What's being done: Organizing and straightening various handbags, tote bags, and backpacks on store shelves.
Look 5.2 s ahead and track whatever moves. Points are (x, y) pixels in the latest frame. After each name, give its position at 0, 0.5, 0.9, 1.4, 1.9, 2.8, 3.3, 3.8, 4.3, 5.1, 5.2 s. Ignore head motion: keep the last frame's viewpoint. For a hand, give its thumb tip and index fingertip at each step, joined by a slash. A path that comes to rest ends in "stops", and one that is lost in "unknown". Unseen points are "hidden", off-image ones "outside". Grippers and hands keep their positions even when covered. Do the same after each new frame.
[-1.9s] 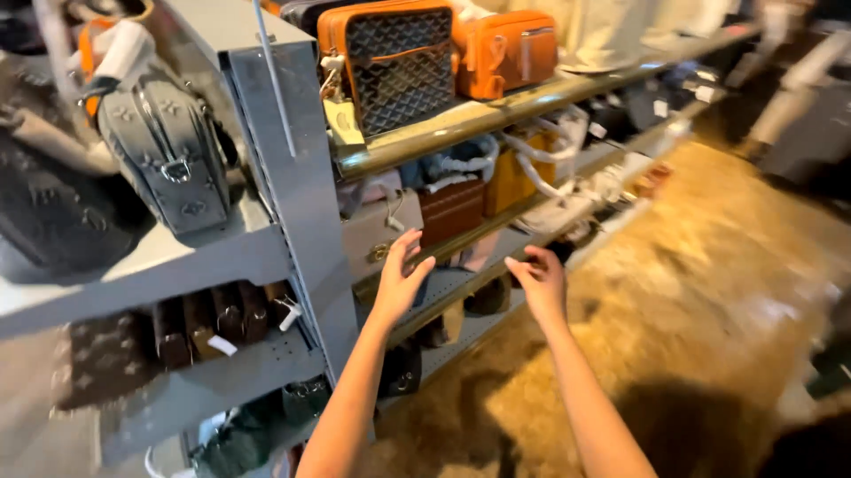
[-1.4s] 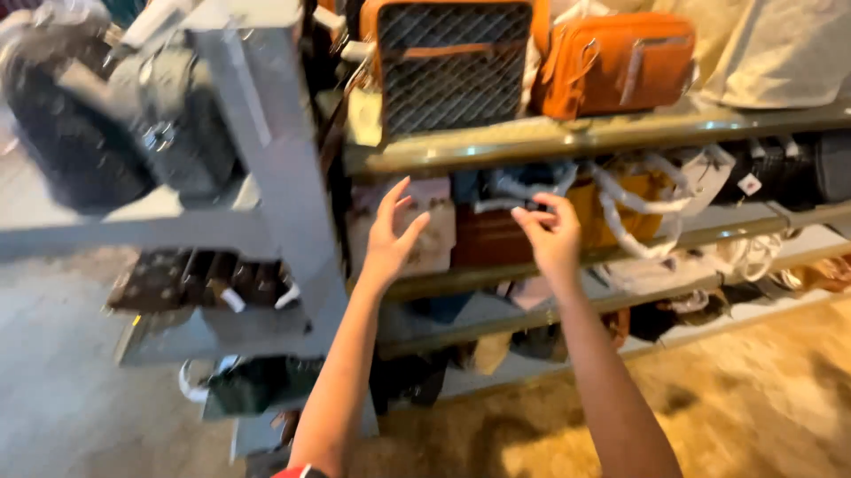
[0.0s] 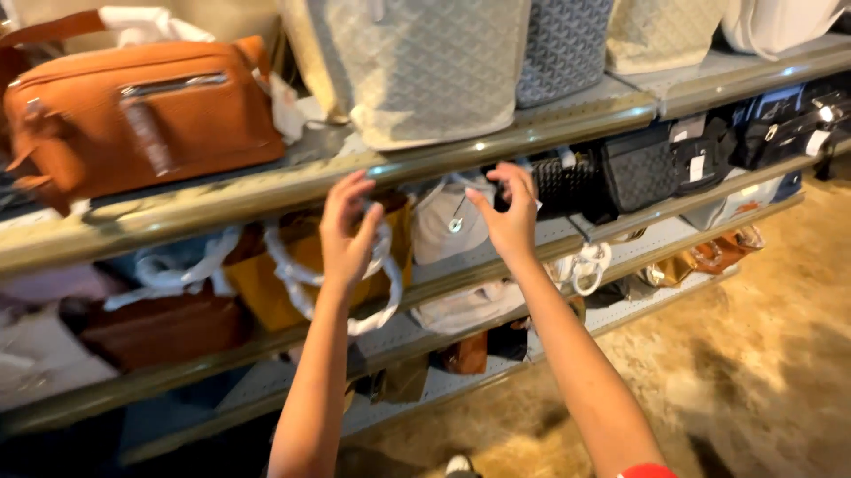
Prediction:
white-grey patterned tote bag: (428, 64) (416, 64) (395, 79) (359, 81) (311, 87) (311, 87) (311, 87) hidden hidden hidden hidden
small black Nike pouch bag: (701, 159) (701, 159) (701, 159) (701, 159) (701, 159) (701, 159) (701, 159) (701, 159) (700, 173) (812, 138) (814, 136)
left hand: (377, 208)/(368, 183) (412, 120)/(302, 43) (410, 117)/(301, 47) (406, 123)/(314, 61) (524, 195)/(495, 168) (694, 440)/(660, 395) (827, 315)/(793, 293) (778, 234)/(756, 215) (693, 176)/(669, 144) (819, 139)/(803, 120) (824, 140)/(808, 121)
right hand: (469, 193)/(489, 176) (474, 116)/(523, 40) (462, 121)/(513, 27) (469, 123)/(515, 32) (578, 183)/(592, 145) outside/(837, 352) outside outside (797, 168)/(798, 155) (821, 142)/(807, 126) (815, 152)/(808, 130)

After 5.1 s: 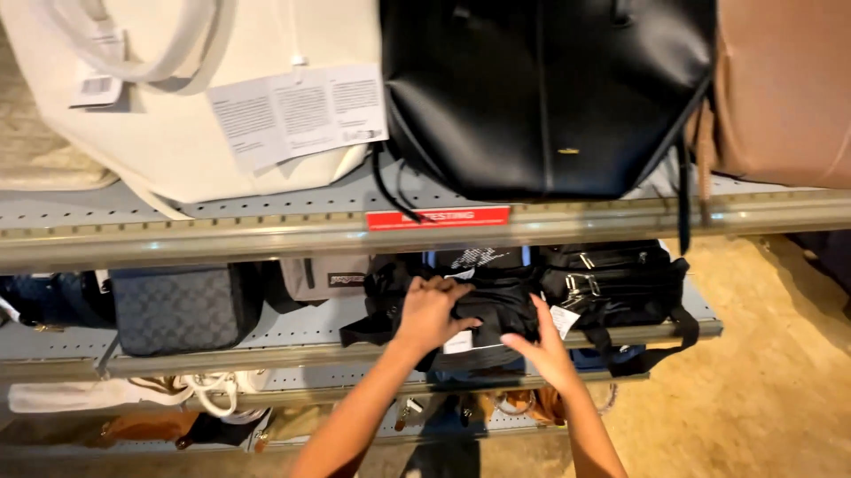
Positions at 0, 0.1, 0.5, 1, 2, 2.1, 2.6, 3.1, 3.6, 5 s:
small black Nike pouch bag: (485, 319) (502, 315) (503, 322) (468, 331) (488, 347) (491, 346) (491, 315) (487, 350) (489, 344) (507, 318)
blue and black Nike sling backpack: (476, 259) (476, 259) (476, 259) (476, 235) (309, 237) (274, 249) (278, 244) (292, 292) stops
blue and black Nike sling backpack bundle: hidden hidden hidden hidden (516, 239) (516, 239) (516, 239) (516, 239) (516, 239) (526, 199)
left hand: (474, 328)/(467, 288) (495, 330)/(487, 290) (509, 340)/(506, 298) (459, 235)/(428, 205) (267, 226)/(249, 216) (229, 246)/(209, 233) (246, 243)/(211, 224) (445, 379)/(422, 343) (414, 362)/(398, 321) (495, 190)/(472, 145)
right hand: (512, 327)/(526, 292) (509, 338)/(532, 299) (508, 337)/(544, 295) (488, 330)/(516, 292) (498, 347)/(534, 319) (501, 344)/(536, 321) (515, 328)/(548, 273) (511, 328)/(526, 288) (519, 335)/(557, 304) (490, 334)/(527, 292)

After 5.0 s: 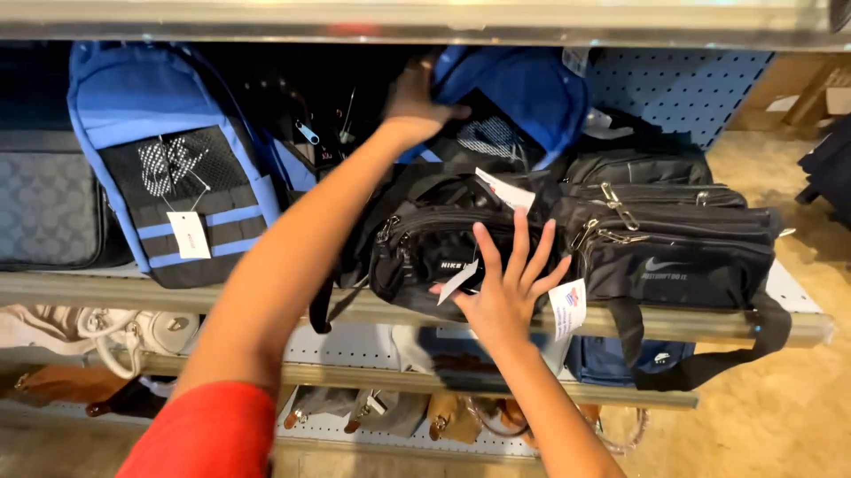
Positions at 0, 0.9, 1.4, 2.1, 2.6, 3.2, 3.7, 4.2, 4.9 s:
small black Nike pouch bag: (452, 263) (485, 255) (489, 252) (494, 249) (462, 257) (467, 248) (456, 265) (439, 277) (443, 257)
blue and black Nike sling backpack bundle: (503, 113) (348, 164) (380, 266) (236, 371) (25, 329) (32, 461) (120, 460) (174, 389) (189, 328)
left hand: (467, 109)/(439, 45) (301, 238)/(292, 219) (273, 290)/(265, 253) outside/(185, 448) outside outside outside (85, 400)/(38, 342) (98, 364)/(47, 309)
right hand: (431, 289)/(480, 223) (457, 262)/(505, 203) (500, 219)/(514, 187) (429, 285)/(427, 253) (365, 307)/(390, 242) (400, 258)/(419, 218) (458, 245)/(456, 202) (442, 262)/(413, 211) (442, 255)/(438, 182)

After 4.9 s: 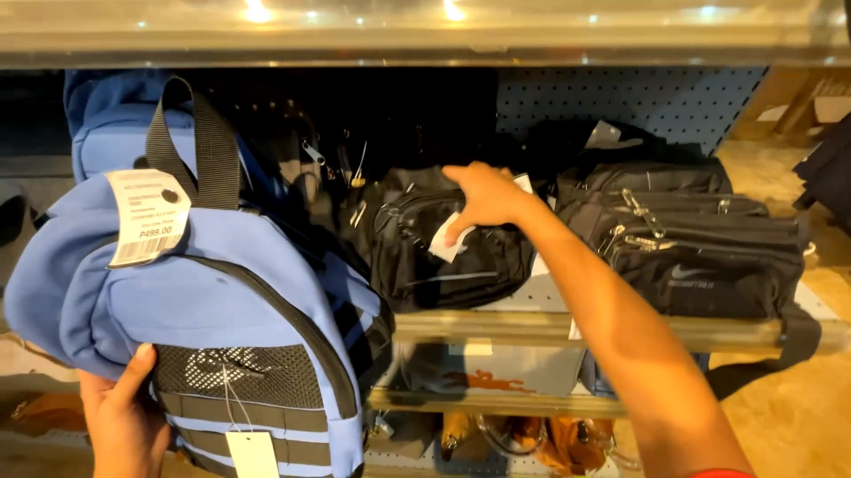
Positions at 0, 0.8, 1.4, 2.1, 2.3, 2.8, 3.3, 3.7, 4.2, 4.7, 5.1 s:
small black Nike pouch bag: (452, 252) (719, 163) (700, 111) (635, 121) (632, 119) (634, 125) (650, 134) stops
blue and black Nike sling backpack: (146, 133) (146, 133) (146, 133) (146, 133) (146, 133) (146, 133) (146, 133) (146, 133) (146, 133) (146, 133) (200, 219)
blue and black Nike sling backpack bundle: (219, 325) (412, 228) (449, 182) (466, 217) (466, 217) (466, 217) (485, 225) (438, 183) (449, 180) (470, 160) (478, 183)
left hand: (151, 351)/(104, 304) (332, 244)/(278, 212) (392, 143)/(354, 128) (586, 152)/(540, 139) (584, 159)/(553, 123) (589, 145)/(549, 110) (474, 228)/(439, 199) (399, 199)/(363, 183) (422, 178)/(404, 152) (428, 164)/(383, 128) (189, 240)/(120, 212)
right hand: (450, 251)/(443, 186) (756, 187)/(787, 143) (691, 126)/(728, 34) (662, 133)/(721, 107) (659, 133)/(712, 107) (665, 142)/(743, 110) (557, 240)/(583, 213) (490, 212)/(535, 155) (475, 195)/(496, 167) (498, 173)/(553, 144) (343, 289)/(353, 230)

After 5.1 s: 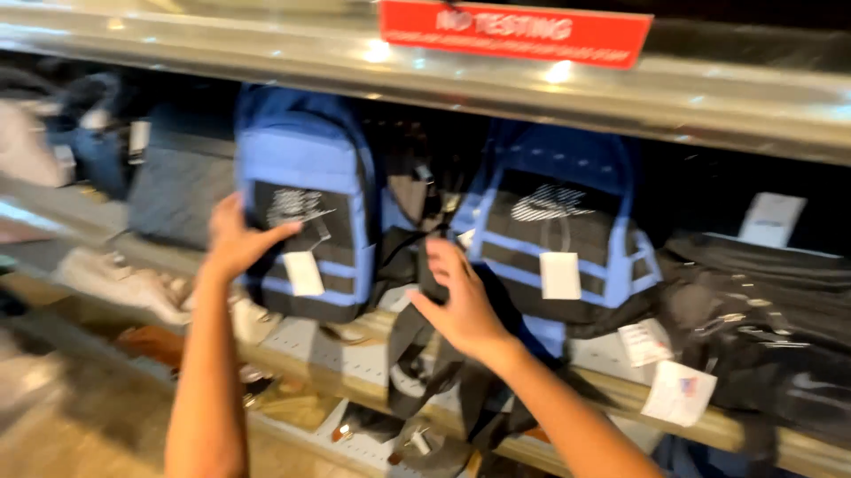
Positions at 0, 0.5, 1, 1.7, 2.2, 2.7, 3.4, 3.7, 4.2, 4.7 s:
blue and black Nike sling backpack: (306, 206) (373, 232) (629, 395) (547, 237) (539, 254) hidden hidden hidden hidden hidden
left hand: (288, 220)/(243, 187) (324, 246)/(297, 206) (489, 472)/(498, 406) (494, 268)/(448, 203) (346, 334)/(314, 281) outside unknown
right hand: (407, 292)/(427, 241) (399, 285)/(417, 260) (574, 341)/(631, 306) (566, 256)/(634, 227) (506, 310)/(557, 265) outside unknown

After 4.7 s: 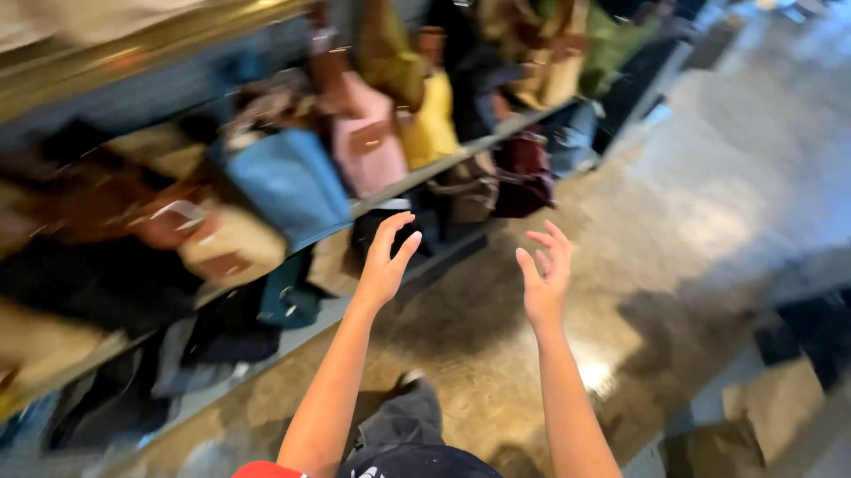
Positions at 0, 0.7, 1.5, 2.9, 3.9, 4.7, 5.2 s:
black nylon tote with brown handles: hidden (656, 11) (656, 11) outside outside outside outside
green nylon tote with brown handles: (609, 50) (609, 50) (609, 50) (609, 50) (609, 50) (599, 19) outside
left hand: (415, 238)/(411, 219) (582, 80)/(577, 70) (664, 28)/(652, 23) (639, 56)/(622, 19) (629, 0)/outside (600, 71)/(575, 43) (620, 31)/(596, 14)
right hand: (520, 251)/(530, 236) (664, 105)/(671, 95) (725, 36)/(727, 28) (647, 14)/(639, 17) outside (628, 22)/(633, 9) outside

